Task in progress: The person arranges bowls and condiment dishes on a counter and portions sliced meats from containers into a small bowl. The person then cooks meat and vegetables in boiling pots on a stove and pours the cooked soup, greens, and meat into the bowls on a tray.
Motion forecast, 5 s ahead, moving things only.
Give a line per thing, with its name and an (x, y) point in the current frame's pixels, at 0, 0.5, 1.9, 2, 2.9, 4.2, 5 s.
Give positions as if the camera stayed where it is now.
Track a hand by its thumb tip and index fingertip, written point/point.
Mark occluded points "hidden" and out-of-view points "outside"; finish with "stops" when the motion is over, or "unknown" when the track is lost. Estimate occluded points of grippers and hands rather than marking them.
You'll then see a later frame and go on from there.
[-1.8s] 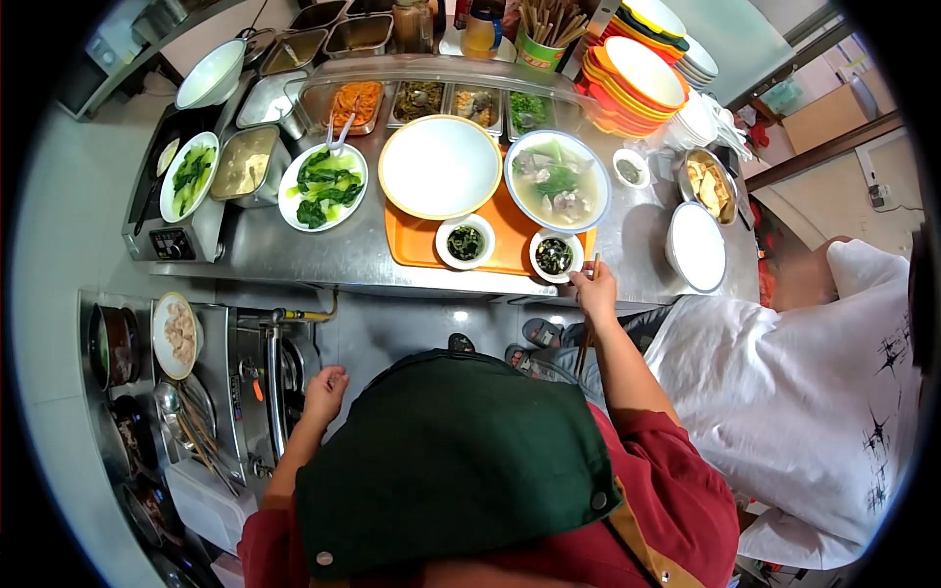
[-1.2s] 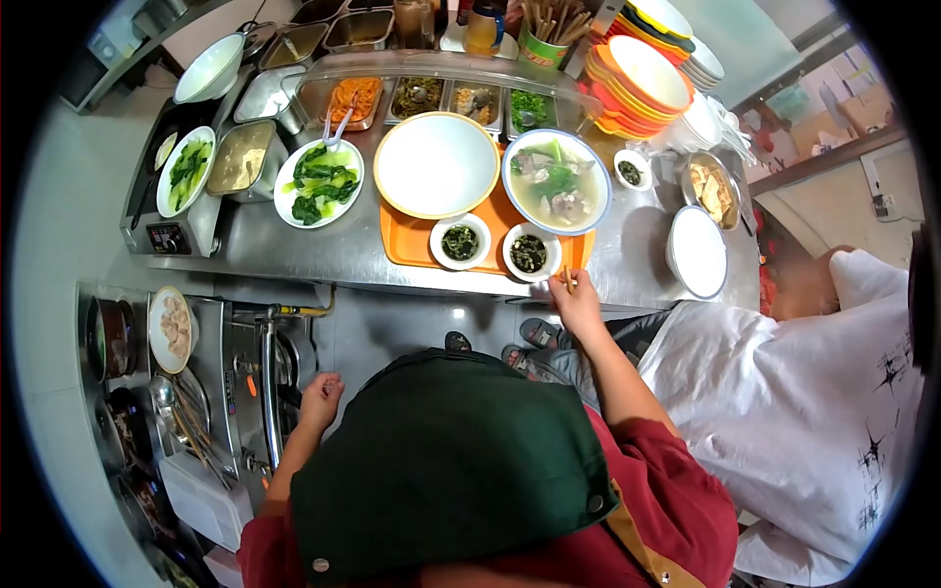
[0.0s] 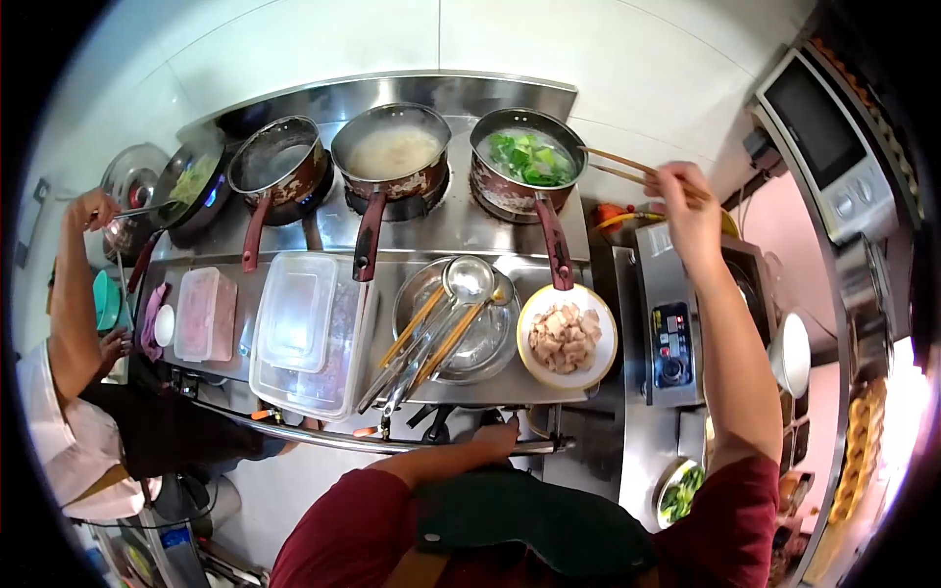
pair of long wooden chopsticks: (647, 175) (546, 139) (551, 140) (560, 141) (536, 121) (697, 263) (686, 323)
right hand: (664, 172)/(658, 176) (551, 140)/(549, 140) (552, 133)/(555, 137) (556, 136)/(562, 141) (531, 108)/(535, 123) (750, 305)/(736, 282) (718, 364)/(711, 349)

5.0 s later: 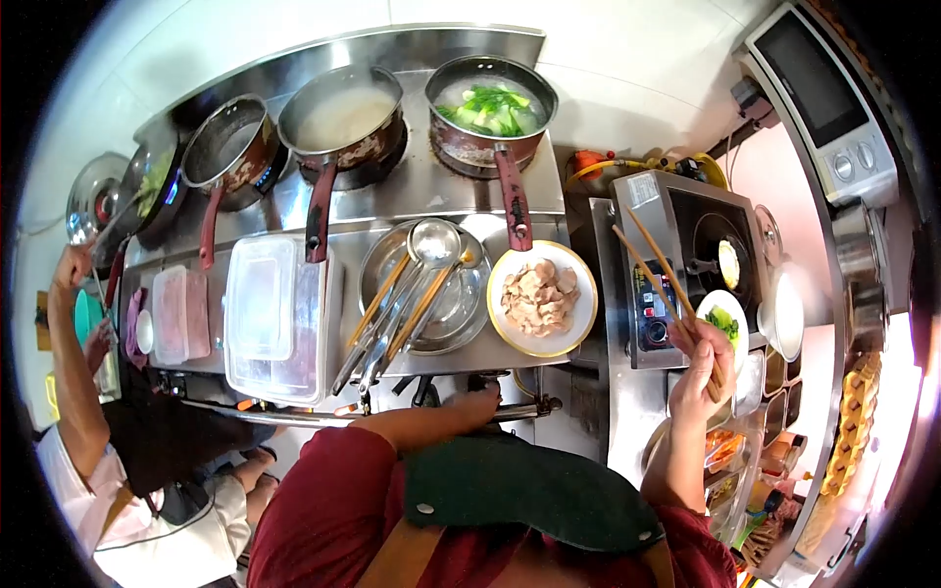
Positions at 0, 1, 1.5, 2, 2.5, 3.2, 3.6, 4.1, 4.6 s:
pair of long wooden chopsticks: (669, 294) (651, 243) (596, 181) (552, 204) (332, 391) (297, 396) (323, 425) (335, 414) (353, 405)
small white bowl: (144, 331) (144, 331) (144, 331) (144, 331) (128, 337) (177, 321) (216, 319) stops
left hand: (498, 401)/(489, 398) (500, 400)/(489, 396) (503, 400)/(494, 394) (287, 408)/(290, 403) (100, 275)/(99, 275) (172, 347)/(176, 333) (212, 342)/(216, 338) (236, 379)/(240, 361) (221, 344)/(225, 355)
right hand: (706, 343)/(699, 324) (688, 294)/(682, 272) (653, 245)/(638, 218) (655, 268)/(631, 230) (325, 386)/(331, 386) (286, 390)/(292, 384) (311, 414)/(316, 410) (321, 411)/(330, 405) (310, 368)/(332, 360)

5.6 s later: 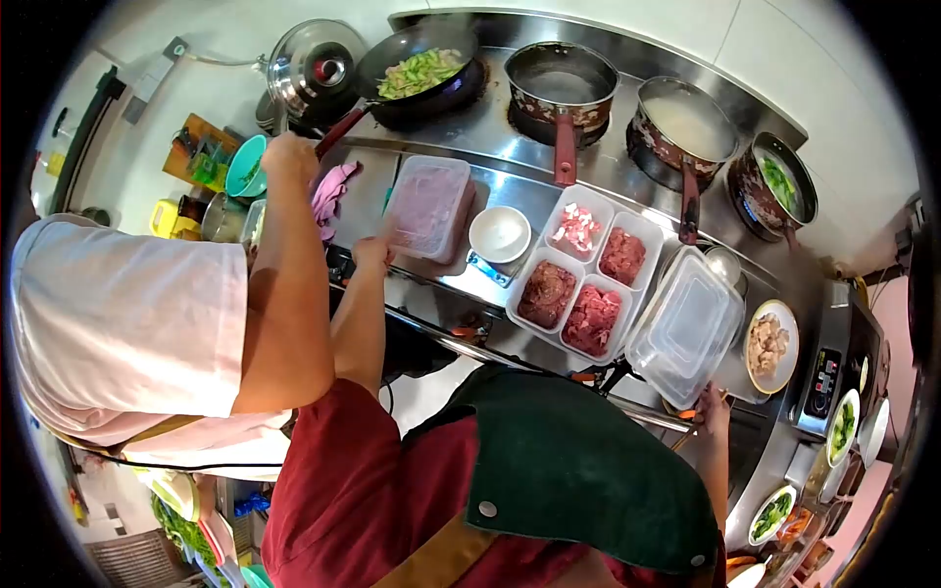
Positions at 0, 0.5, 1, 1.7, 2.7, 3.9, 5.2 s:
pair of long wooden chopsticks: (706, 403) (724, 398) (803, 435) (514, 223) (461, 229) (454, 220) (466, 224)
small translucent plastic lid: (426, 206) (419, 191) (644, 314) (692, 299) stops
left hand: (387, 235)/(382, 237) (366, 217)/(366, 218) (585, 324)/(585, 319) (423, 266)/(418, 265) (373, 133)/(373, 129) (393, 240)/(379, 232) (403, 243)/(398, 229)
right hand: (713, 384)/(706, 392) (723, 395)/(718, 396) (835, 446)/(814, 441) (533, 223)/(525, 219) (472, 216)/(468, 220) (449, 208)/(447, 215) (477, 214)/(467, 217)

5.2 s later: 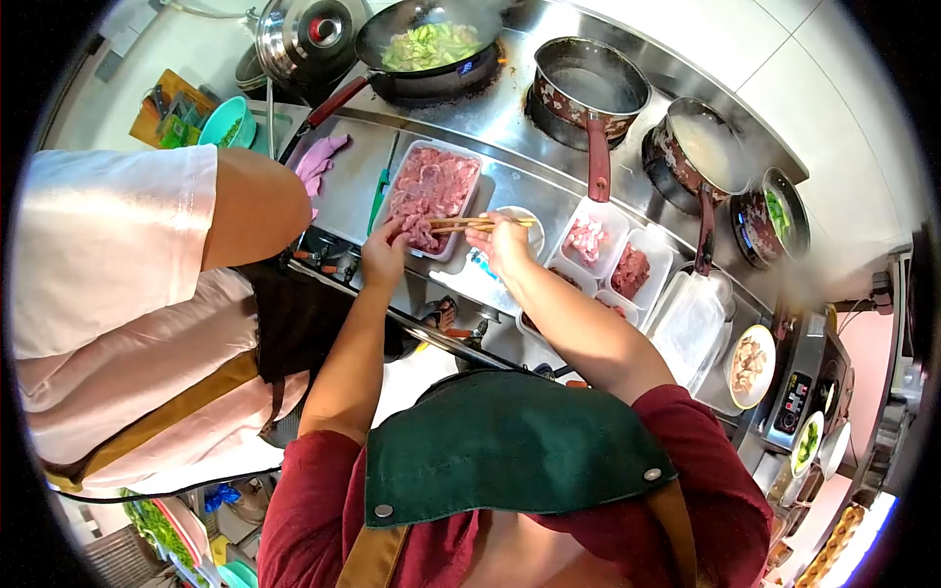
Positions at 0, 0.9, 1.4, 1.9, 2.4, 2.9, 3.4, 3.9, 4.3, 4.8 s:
pair of long wooden chopsticks: (479, 223) (556, 208) (581, 213) (647, 254) (636, 261) (645, 264) (632, 300) (613, 306) (628, 301) (602, 307)
portion of raw sliced meat: (419, 232) (519, 236) (517, 243) (509, 243) stops
left hand: (404, 237)/(399, 220) (507, 229)/(506, 220) (517, 233)/(517, 221) (508, 279)/(504, 255) (529, 312)/(526, 296) stops
right hand: (493, 214)/(481, 216) (546, 198)/(549, 202) (581, 194)/(583, 203) (655, 242)/(649, 246) (662, 261)/(652, 261) (676, 268)/(667, 267) (648, 281)/(631, 289) (644, 299)/(629, 303) (661, 292)/(647, 294) (641, 299)/(626, 304)

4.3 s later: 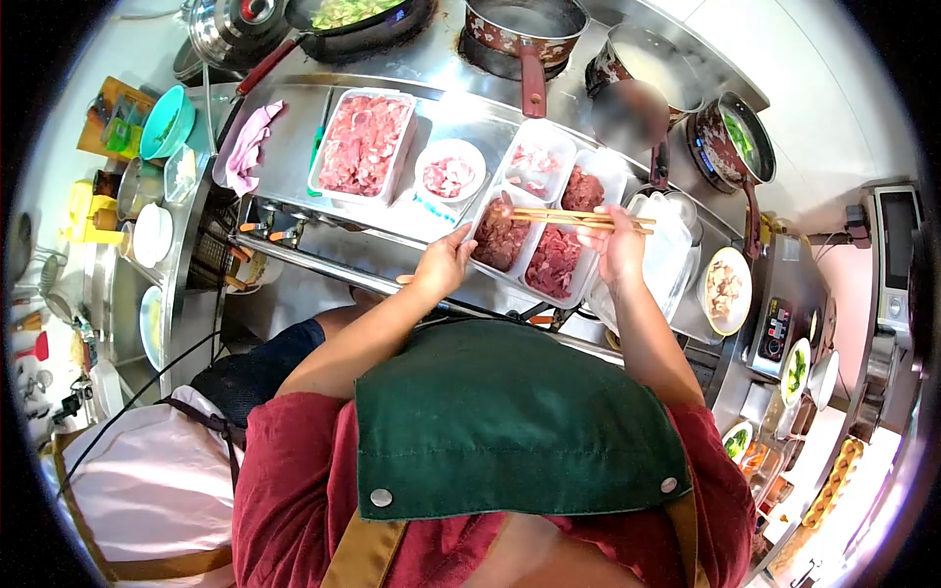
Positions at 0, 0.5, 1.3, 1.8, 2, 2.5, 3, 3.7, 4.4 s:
pair of long wooden chopsticks: (581, 219) (554, 231) (585, 191) (606, 257) (610, 262) (603, 261) (619, 263) (551, 218) (567, 218)
right hand: (615, 207)/(600, 210) (596, 219)/(580, 226) (605, 174)/(587, 181) (639, 251)/(622, 253) (647, 261)/(631, 262) (638, 255)/(623, 259) (660, 263)/(644, 265) (575, 200)/(562, 208) (603, 200)/(585, 206)

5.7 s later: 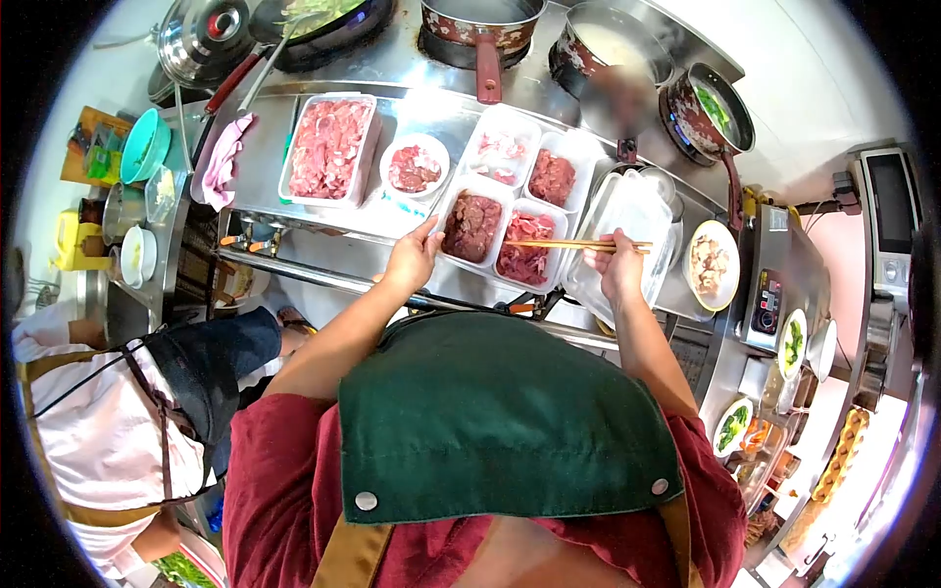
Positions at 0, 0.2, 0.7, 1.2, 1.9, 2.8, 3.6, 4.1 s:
pair of long wooden chopsticks: (579, 244) (583, 238) (561, 166) (601, 231) (620, 194) (468, 148) (677, 243) (694, 110)
small white bowl: (415, 166) (415, 166) (415, 166) (415, 166) (415, 166) (413, 165) outside outside
portion of raw sliced meat: (413, 169) (413, 169) (413, 169) (413, 169) (413, 169) (409, 167) outside (481, 4)
left hand: (440, 236)/(433, 218) (441, 235)/(434, 217) (440, 237)/(437, 223) (418, 247)/(425, 250) (376, 213)/(378, 213) (410, 189)/(406, 180) outside outside
right hand: (622, 229)/(606, 238) (628, 232)/(613, 238) (620, 152)/(591, 159) (643, 220)/(625, 225) (668, 196)/(649, 194) (501, 127)/(481, 138) (741, 284)/(720, 269) (745, 149)/(736, 144)

